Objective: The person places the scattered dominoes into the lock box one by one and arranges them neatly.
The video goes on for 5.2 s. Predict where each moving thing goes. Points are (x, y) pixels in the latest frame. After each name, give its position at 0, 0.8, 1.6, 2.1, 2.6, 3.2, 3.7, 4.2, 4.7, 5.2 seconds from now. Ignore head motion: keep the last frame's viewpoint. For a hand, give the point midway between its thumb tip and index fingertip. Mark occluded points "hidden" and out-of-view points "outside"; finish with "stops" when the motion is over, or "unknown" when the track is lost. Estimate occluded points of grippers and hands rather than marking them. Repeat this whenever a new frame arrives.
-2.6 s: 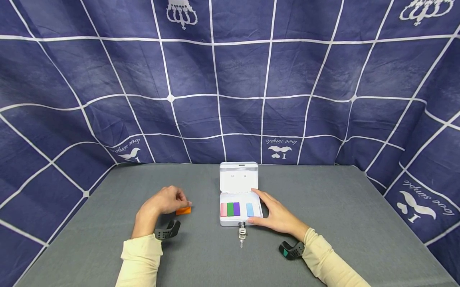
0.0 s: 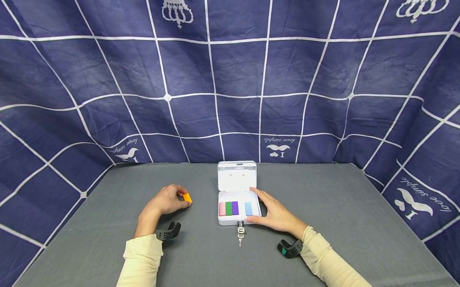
orange domino: (188, 199) (193, 193) (203, 182) (209, 179) (217, 181) (226, 185) (233, 192) (237, 198) (240, 203) (242, 206)
left hand: (184, 203) (189, 196) (201, 184) (206, 182) (215, 184) (224, 188) (231, 195) (235, 201) (239, 206) (240, 209)

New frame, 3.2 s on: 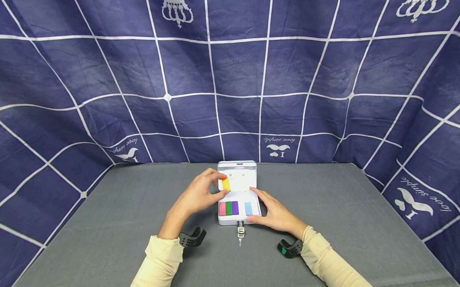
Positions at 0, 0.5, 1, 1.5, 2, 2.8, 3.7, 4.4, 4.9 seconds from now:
orange domino: (226, 185) (233, 192) (237, 198) (240, 203) (242, 206) stops
left hand: (224, 188) (231, 195) (235, 201) (239, 206) (240, 209) stops

